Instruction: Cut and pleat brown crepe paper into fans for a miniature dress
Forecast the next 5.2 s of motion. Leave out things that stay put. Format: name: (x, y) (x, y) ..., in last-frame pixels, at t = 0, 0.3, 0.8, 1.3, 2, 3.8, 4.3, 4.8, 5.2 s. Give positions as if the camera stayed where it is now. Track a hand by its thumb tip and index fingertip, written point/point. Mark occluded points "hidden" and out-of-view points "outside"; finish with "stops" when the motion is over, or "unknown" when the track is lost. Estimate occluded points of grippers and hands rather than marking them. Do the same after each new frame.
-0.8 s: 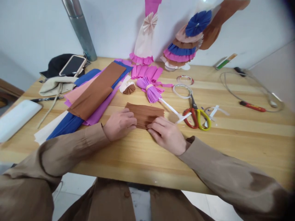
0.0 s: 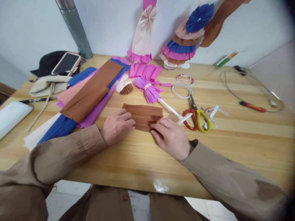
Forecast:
white tape backing scraps: (213, 113) (213, 113) (213, 113) (213, 113) (229, 122) hidden hidden hidden hidden
left hand: (135, 125)/(132, 126) (135, 125)/(132, 127) (135, 123)/(135, 123) (135, 123)/(133, 126) (135, 123)/(134, 125) (135, 123)/(140, 124) (136, 125)/(137, 127) stops

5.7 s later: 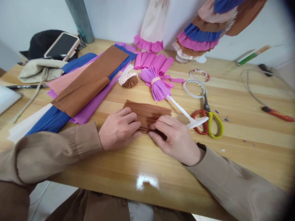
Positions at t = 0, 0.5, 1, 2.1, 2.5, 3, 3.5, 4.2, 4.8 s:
pleated brown crepe paper piece: (147, 116) (147, 116) (147, 117) (146, 119) (148, 121) (150, 122) (150, 122) (147, 119) (146, 120)
left hand: (141, 131)/(137, 129) (139, 125)/(138, 125) (140, 124)/(137, 126) (137, 122)/(136, 123) stops
right hand: (150, 130)/(150, 131) (152, 129)/(149, 125) (152, 128)/(152, 131) (156, 128)/(155, 126) (156, 141)/(164, 149) (208, 113)/(200, 114) unknown

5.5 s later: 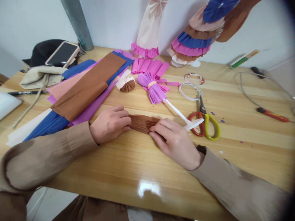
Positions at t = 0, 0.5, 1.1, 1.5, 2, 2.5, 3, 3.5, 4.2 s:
pleated brown crepe paper piece: (142, 123) (142, 123) (142, 123) (142, 123) (143, 124) (143, 124) (143, 125) (145, 125) (146, 130)
left hand: (131, 125)/(126, 127) (130, 123)/(130, 121) (130, 123)/(130, 123) (131, 121)/(130, 124) (131, 121)/(135, 118) (132, 121)/(131, 124) (132, 124)/(132, 122) (132, 124)/(130, 125) (128, 116)/(127, 118)
right hand: (152, 132)/(150, 133) (152, 130)/(149, 128) (152, 129)/(149, 128) (153, 130)/(149, 126) (152, 129)/(150, 126) (152, 128)/(146, 116) (152, 129)/(147, 119) (147, 130)/(147, 120) (155, 125)/(154, 128)

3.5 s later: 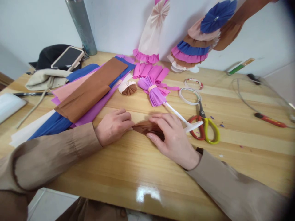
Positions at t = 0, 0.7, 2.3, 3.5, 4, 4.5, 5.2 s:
pleated brown crepe paper piece: (146, 128) (147, 133) (176, 125) (158, 100) (166, 90) (165, 92) (173, 87)
mini mannequin in purple pleated dress: (155, 93) (155, 93) (155, 93) (155, 93) (155, 93) (149, 88) (152, 81)
left hand: (133, 126)/(132, 127) (129, 118)/(129, 120) (140, 125)/(142, 126) (137, 122)/(133, 129) (140, 102)/(137, 107) (142, 95)/(143, 99) (148, 100)/(148, 105)
right hand: (148, 132)/(148, 122) (156, 127)/(155, 131) (140, 130)/(138, 117) (139, 128)/(142, 135) unknown

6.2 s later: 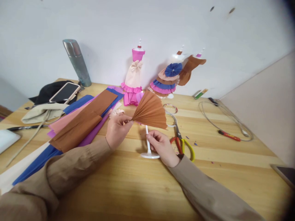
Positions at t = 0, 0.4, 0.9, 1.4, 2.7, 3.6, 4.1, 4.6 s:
pleated brown crepe paper piece: (150, 111) (154, 117) (150, 118) (164, 122) (144, 113) (178, 128) (130, 84) hidden
mini mannequin in purple pleated dress: (146, 126) (143, 111) (139, 111) (141, 112) (153, 108) (158, 122) (161, 129) (148, 122)
left hand: (133, 121)/(134, 124) (142, 134)/(141, 140) (139, 132)/(140, 134) (137, 130)/(139, 133) (149, 134)/(142, 137) (145, 124)/(146, 128) (133, 112)/(130, 115) unknown
right hand: (145, 133)/(145, 137) (144, 136)/(146, 139) (140, 140)/(143, 144) (142, 139)/(143, 146) (144, 139)/(143, 143) unknown

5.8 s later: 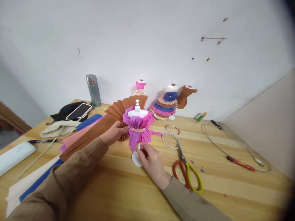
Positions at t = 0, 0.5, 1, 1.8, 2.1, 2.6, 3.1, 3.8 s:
pleated brown crepe paper piece: (123, 109) (127, 107) (132, 105) (140, 103) (141, 103) (144, 104) (148, 105) (143, 103)
mini mannequin in purple pleated dress: (138, 131) (140, 133) (144, 128) (144, 130) (144, 131) (146, 132) (146, 130) (143, 128)
right hand: (138, 148)/(141, 155) (139, 148)/(140, 153) (139, 146)/(141, 152) (138, 146)/(140, 152) (139, 146)/(140, 152) (172, 132)/(167, 133) (154, 129)/(148, 127) (149, 131)/(148, 124)

